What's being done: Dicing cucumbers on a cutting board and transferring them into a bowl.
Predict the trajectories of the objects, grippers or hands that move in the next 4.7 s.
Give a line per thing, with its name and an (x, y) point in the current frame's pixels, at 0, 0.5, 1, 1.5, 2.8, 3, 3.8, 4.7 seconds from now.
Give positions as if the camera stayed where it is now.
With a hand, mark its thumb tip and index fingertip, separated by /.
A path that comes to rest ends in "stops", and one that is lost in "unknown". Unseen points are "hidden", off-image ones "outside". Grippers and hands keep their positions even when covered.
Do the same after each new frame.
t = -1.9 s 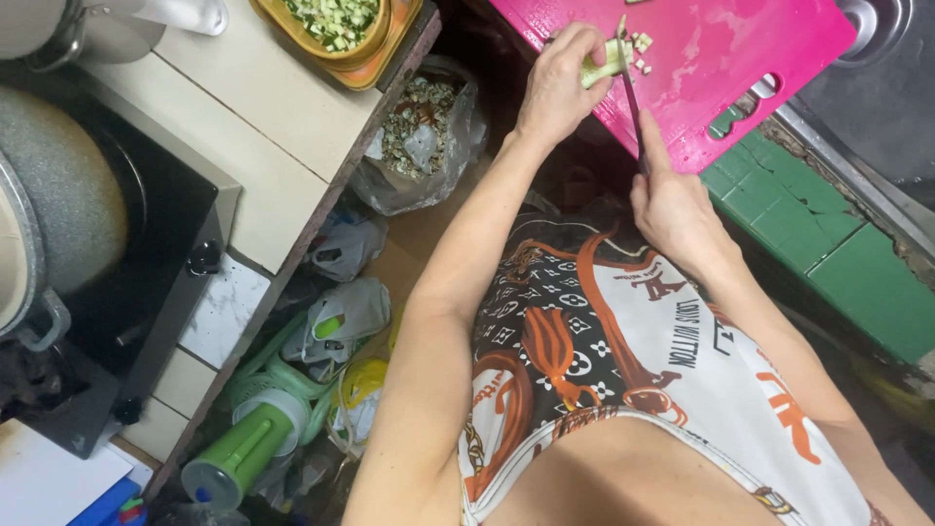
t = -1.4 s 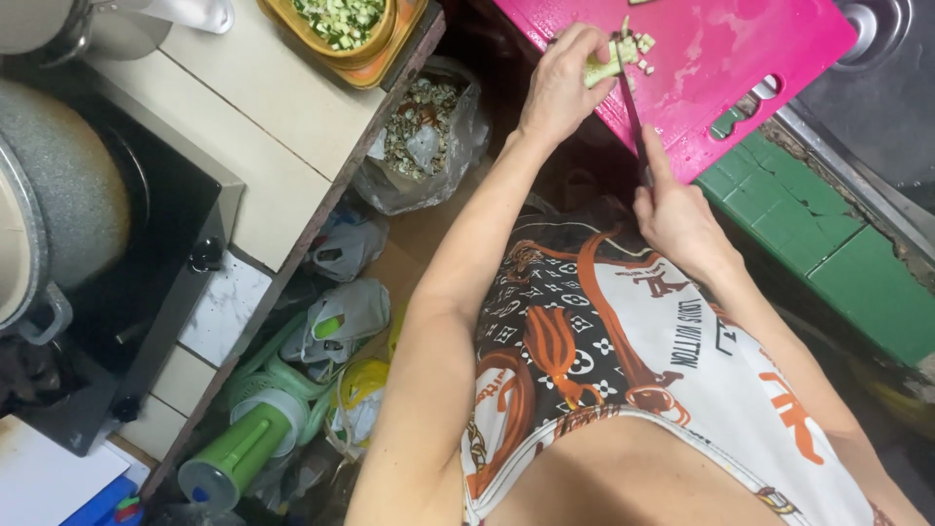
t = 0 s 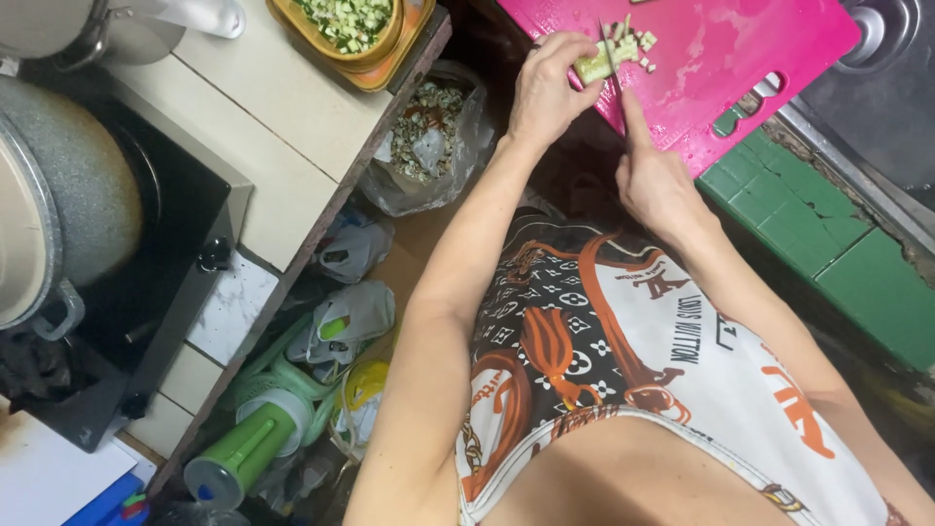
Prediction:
red-handled kitchen knife: (622, 111) (621, 118) (638, 134) (641, 118) (638, 109) stops
short cucumber piece cut in strips: (596, 63) (592, 66) (592, 60) (605, 51) stops
left hand: (599, 80)/(595, 57) (596, 80)/(590, 64) (603, 74)/(599, 50) (616, 70)/(604, 53) (616, 64)/(604, 50) (618, 66)/(603, 49) (614, 62)/(604, 46) (612, 59)/(605, 48)
right hand: (628, 162)/(628, 89) (627, 169)/(627, 102) (640, 187)/(643, 113) (649, 165)/(647, 97) (647, 170)/(647, 98) (644, 165)/(644, 95) (654, 159)/(648, 89) (649, 156)/(644, 83)

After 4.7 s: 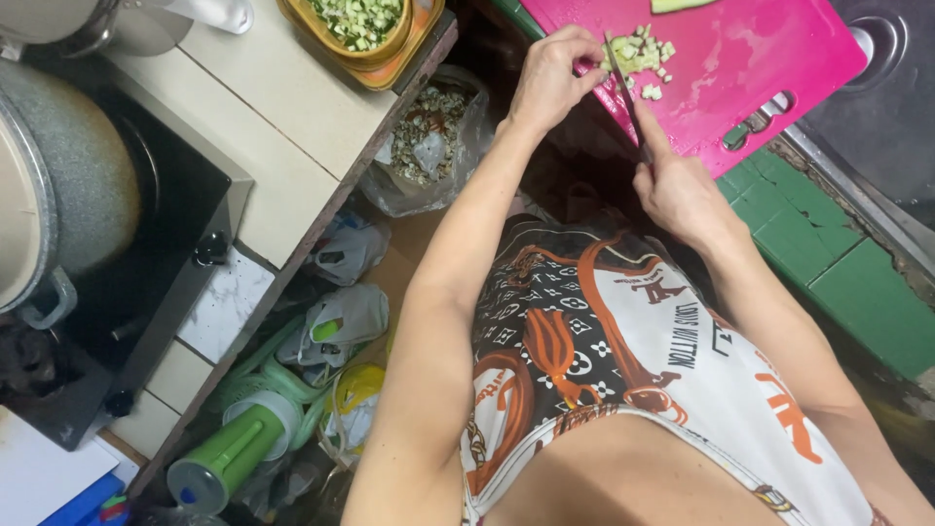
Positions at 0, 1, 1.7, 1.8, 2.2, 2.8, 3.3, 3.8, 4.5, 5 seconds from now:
red-handled kitchen knife: (634, 121) (633, 127) (680, 133) (701, 131) (728, 132) (621, 118) (657, 125) (679, 129) (672, 93) (658, 102)
halved cucumber piece: (681, 4) (681, 4) (681, 4) (681, 4) outside outside outside (635, 45) (653, 49) (642, 44)
pile of diced cucumber: (643, 57) (643, 57) (643, 57) (643, 57) (643, 57) (631, 57) (667, 57) (685, 48) stops
left hand: (610, 73)/(604, 63) (611, 73)/(606, 69) (621, 57)/(620, 52) (619, 49)/(621, 78) (673, 11)/outside outside outside (622, 69)/(598, 27) (630, 110)/(630, 61) (631, 105)/(625, 61)
right hand: (644, 168)/(640, 98) (637, 174)/(639, 106) (680, 176)/(687, 102) (698, 174)/(709, 104) (719, 176)/(743, 107) (623, 150)/(624, 86) (654, 167)/(665, 103) (680, 165)/(690, 102) (674, 139)/(679, 72) (660, 157)/(665, 89)

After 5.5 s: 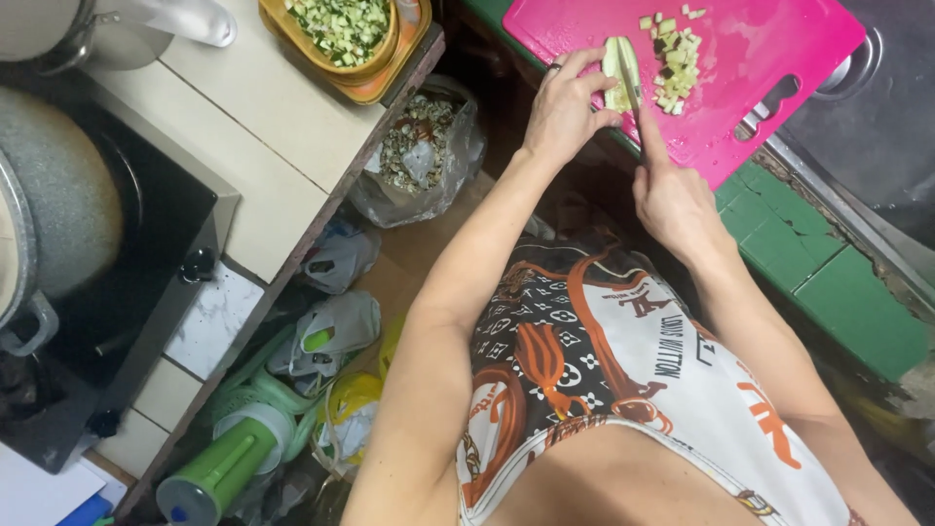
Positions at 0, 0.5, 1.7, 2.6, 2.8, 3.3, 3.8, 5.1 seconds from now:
red-handled kitchen knife: (640, 126) (643, 149) (633, 138) (649, 160) (692, 164) (669, 149) (654, 126) (630, 142)
halved cucumber piece: (619, 73) (624, 71) (621, 69) (621, 69) (624, 70) (611, 72) (612, 69) (593, 83)
left hand: (623, 120)/(612, 82) (623, 118)/(616, 77) (617, 110)/(608, 84) (620, 109)/(610, 75) (649, 77)/(606, 43) (605, 88)/(634, 43) (617, 85)/(619, 62) (608, 95)/(605, 77)
right hand: (642, 170)/(645, 102) (647, 206)/(656, 144) (637, 177)/(640, 113) (653, 206)/(656, 141) (691, 206)/(703, 136) (671, 203)/(681, 137) (655, 174)/(661, 109) (635, 192)/(636, 126)

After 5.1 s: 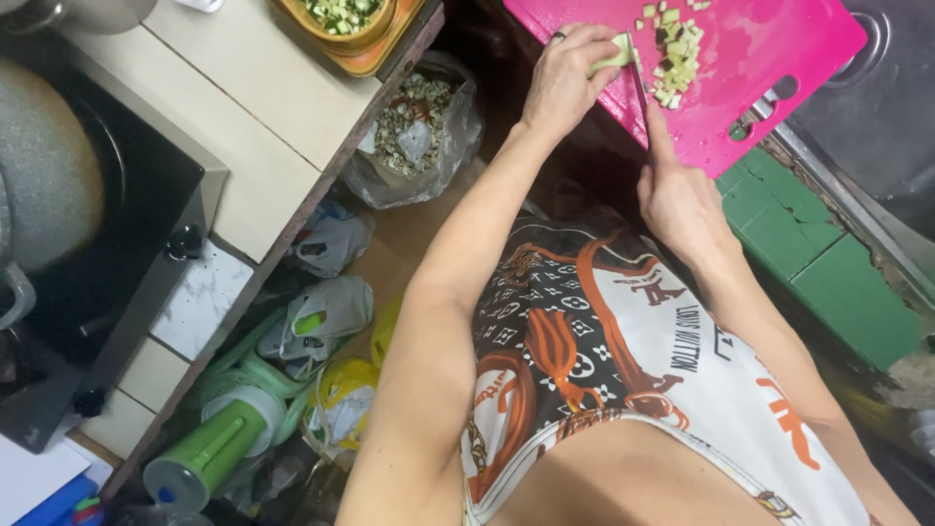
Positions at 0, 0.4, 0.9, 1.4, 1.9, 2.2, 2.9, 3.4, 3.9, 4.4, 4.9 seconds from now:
red-handled kitchen knife: (646, 117) (641, 131) (633, 104) (658, 138) (654, 111) (654, 115) (648, 120) (634, 119) (627, 99) (666, 114) (665, 111)
pile of diced cucumber: (676, 56) (676, 56) (676, 56) (676, 56) (676, 56) (676, 56) (676, 56) (676, 56) (676, 56) (681, 41) (679, 33)
left hand: (621, 69)/(618, 50) (620, 73)/(617, 52) (619, 76)/(614, 59) (636, 79)/(639, 45) (614, 72)/(615, 52) (616, 68)/(614, 54) (614, 67)/(611, 55) (611, 65)/(609, 55) (609, 66)/(606, 57) (615, 65)/(613, 43) (603, 77)/(597, 43)
right hand: (649, 170)/(652, 100) (642, 179)/(652, 111) (632, 159)/(642, 90) (657, 180)/(667, 110) (655, 158)/(664, 92) (654, 166)/(665, 95) (650, 171)/(660, 101) (637, 169)/(647, 101) (629, 152)/(637, 81) (664, 152)/(670, 91) (671, 149)/(674, 89)

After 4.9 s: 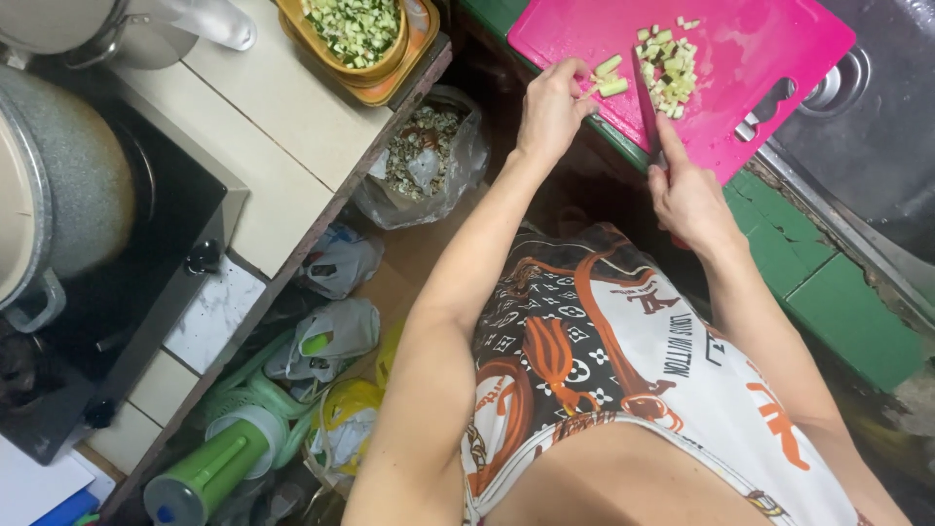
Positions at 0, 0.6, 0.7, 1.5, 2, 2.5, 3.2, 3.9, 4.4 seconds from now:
red-handled kitchen knife: (652, 134) (649, 126) (645, 128) (635, 123) (638, 141) (622, 124) (623, 127) (625, 132) (618, 151)
left hand: (595, 106)/(589, 76) (614, 91)/(615, 66) (615, 91)/(616, 70) (618, 91)/(610, 80) (612, 84)/(609, 77) (609, 83)/(606, 76) (611, 86)/(603, 88) (607, 80)/(602, 81) (593, 79)/(592, 81)
right hand: (658, 169)/(660, 115) (653, 168)/(660, 109) (648, 169)/(655, 111) (640, 171)/(644, 108) (644, 181)/(644, 118) (625, 165)/(631, 101) (626, 168)/(630, 105) (631, 171)/(631, 111) (617, 176)/(619, 114)

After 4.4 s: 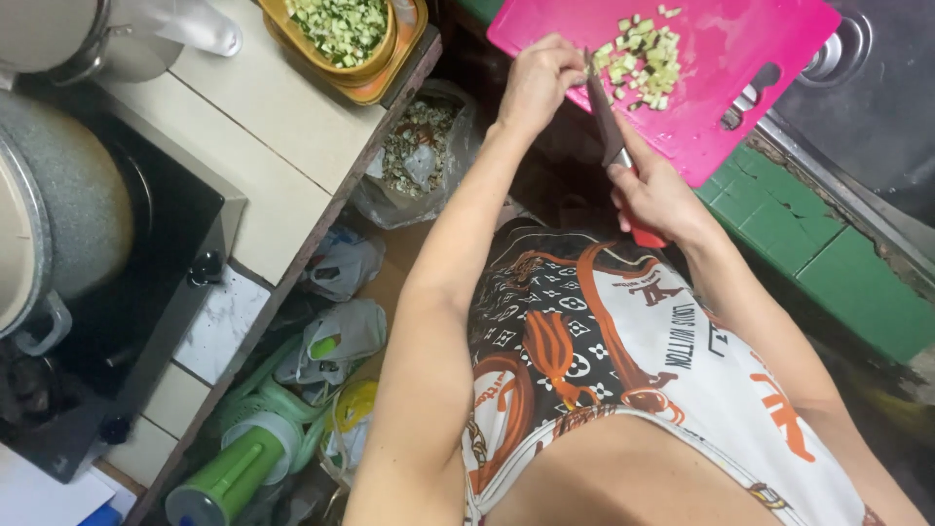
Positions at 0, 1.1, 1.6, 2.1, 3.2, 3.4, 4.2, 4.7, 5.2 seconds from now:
red-handled kitchen knife: (614, 143) (664, 130) (696, 104) (697, 105) (676, 124) (667, 133) (668, 150) (653, 157) (632, 112)
pile of diced cucumber: (643, 61) (624, 68) (622, 68) (622, 68) (610, 85) (602, 98) (576, 81) (576, 81) (569, 82)
yellow oval plastic bowl: (335, 25) (335, 25) (331, 21) (333, 68) (549, 168) (547, 172) (546, 162) (544, 165) (522, 150)
left hand: (586, 72)/(585, 74) (632, 75)/(654, 29) (340, 61)/(314, 78) (345, 128)/(321, 97) (573, 214)/(534, 206) (573, 213)/(535, 204) (569, 209)/(531, 196) (568, 211)/(530, 198) (546, 193)/(508, 182)
right hand: (614, 168)/(613, 105) (658, 170)/(670, 107) (693, 144)/(695, 73) (695, 139)/(697, 75) (687, 157)/(662, 98) (680, 168)/(658, 111) (673, 179)/(669, 131) (674, 195)/(652, 138) (644, 140)/(623, 86)

